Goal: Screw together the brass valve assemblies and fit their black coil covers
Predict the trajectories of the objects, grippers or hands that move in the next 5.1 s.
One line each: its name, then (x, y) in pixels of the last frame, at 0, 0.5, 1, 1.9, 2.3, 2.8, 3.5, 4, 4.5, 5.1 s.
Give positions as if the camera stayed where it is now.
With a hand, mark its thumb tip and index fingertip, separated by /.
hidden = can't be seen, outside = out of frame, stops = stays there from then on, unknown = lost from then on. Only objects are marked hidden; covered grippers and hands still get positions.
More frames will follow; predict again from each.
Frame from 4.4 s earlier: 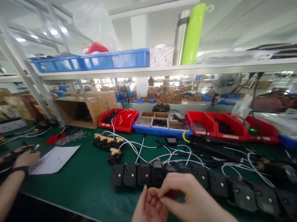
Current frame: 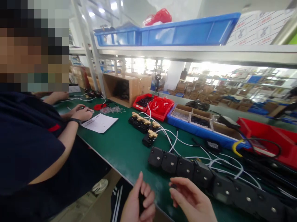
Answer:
small black plastic cap: (172, 186) (171, 189) (164, 175) (153, 154) (153, 151) (153, 151) hidden hidden hidden hidden
small black plastic cap: hidden hidden hidden hidden hidden hidden hidden hidden (175, 195) (172, 161)
left hand: (145, 174)/(145, 192) (147, 151)/(146, 151) (154, 158)/(154, 155) (157, 159)/(158, 160) (156, 159)/(158, 159) (156, 160)/(157, 158) (154, 178)/(155, 178) (166, 172)/(169, 185) (162, 169)/(158, 174) (157, 143)/(159, 145)
right hand: (170, 187)/(170, 183) (171, 193)/(166, 186) (182, 204)/(170, 205) (156, 154)/(154, 155) (156, 154)/(156, 155) (157, 155)/(156, 155) (156, 193)/(150, 195) (170, 193)/(160, 192) (179, 198)/(172, 198) (175, 162)/(169, 161)

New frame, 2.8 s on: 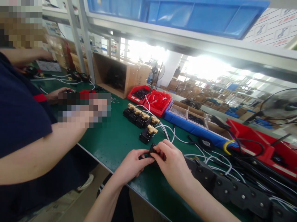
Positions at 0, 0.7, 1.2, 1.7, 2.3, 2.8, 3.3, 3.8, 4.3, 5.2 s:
black-covered valve with white cable: (149, 157) (159, 157) stops
small black plastic cap: hidden hidden hidden (172, 194) (174, 160) (168, 156) (167, 155) (165, 154) stops
left hand: (155, 158)/(154, 156) (153, 178)/(152, 177) (166, 172)/(167, 185) (164, 170)/(155, 173) (159, 140)/(158, 142) (167, 149)/(163, 151) stops
right hand: (155, 153)/(156, 154) (155, 196)/(149, 199) (172, 196)/(161, 195) (176, 198)/(169, 198) (177, 162)/(172, 160) (170, 157)/(165, 156) (169, 158)/(166, 157) (167, 158)/(165, 157) (167, 160)/(165, 160) (167, 157)/(162, 157)

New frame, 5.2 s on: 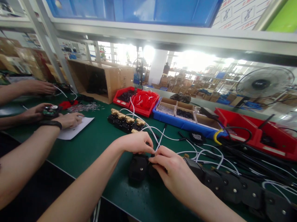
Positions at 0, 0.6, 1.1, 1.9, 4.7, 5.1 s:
right hand: (154, 163)/(148, 164) (154, 163)/(155, 167) (155, 162)/(150, 164) (155, 163)/(153, 165) unknown

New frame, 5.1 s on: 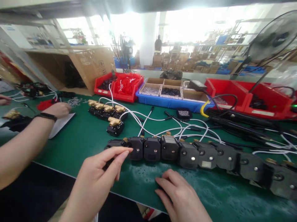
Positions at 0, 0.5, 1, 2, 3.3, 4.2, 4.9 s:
small black plastic cap: (157, 183) (154, 159) (144, 146) (147, 144) hidden (146, 147) (146, 147)
small black plastic cap: hidden hidden hidden hidden (185, 154) (164, 144) (163, 144)
left hand: (128, 151)/(130, 149) (152, 134)/(145, 139) (155, 137)/(146, 143) (156, 136)/(143, 139) (182, 126)/(170, 140) (161, 139)/(161, 144) (170, 132)/(168, 139)
right hand: (163, 188)/(155, 182) (159, 162)/(152, 161) (148, 148)/(144, 146) (149, 147)/(149, 150) (186, 159)/(181, 160) (168, 151)/(162, 147) (180, 158)/(174, 146)

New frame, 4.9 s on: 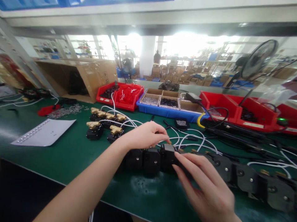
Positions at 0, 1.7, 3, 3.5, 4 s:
black-covered valve with white cable: (122, 164) (111, 158) (121, 159) (131, 160) (141, 160)
black-covered valve with white cable: (135, 160) (135, 160) (145, 158) (168, 160) (165, 161)
black-covered valve with white cable: (152, 161) (152, 161) (158, 160) (177, 162) (178, 163)
black-covered valve with grey label: (168, 157) (165, 158) (175, 155) (184, 155) (196, 157)
small black plastic cap: hidden (105, 155) (116, 156) (126, 157) (137, 158)
small black plastic cap: (129, 154) (129, 154) (140, 154) (164, 157) (160, 157)
small black plastic cap: (146, 156) (146, 156) (152, 156) (173, 157) (174, 158)
left hand: (170, 141)/(168, 149) (109, 159)/(105, 147) (123, 157)/(115, 149) unknown
right hand: (179, 168)/(174, 155) (166, 173)/(159, 143) (171, 164)/(158, 147) (181, 166)/(169, 149) (192, 166)/(179, 151)

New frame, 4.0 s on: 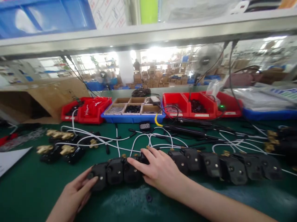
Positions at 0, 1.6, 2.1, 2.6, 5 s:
black-covered valve with white cable: (98, 176) (110, 177) stops
black-covered valve with white cable: (115, 171) (127, 171) stops
black-covered valve with white cable: (132, 170) (144, 170) stops
black-covered valve with grey label: (146, 160) (159, 163) (159, 163) (159, 163) hidden
small black plastic cap: (90, 176) (103, 176) (103, 176) (103, 176) hidden
small black plastic cap: (109, 169) (121, 169) (121, 169) (121, 169) hidden
small black plastic cap: (126, 166) (138, 169) (138, 169) (138, 169) hidden
left hand: (97, 177)/(95, 168) (92, 181)/(102, 174) (87, 187)/(96, 183) (91, 180)/(91, 184) unknown

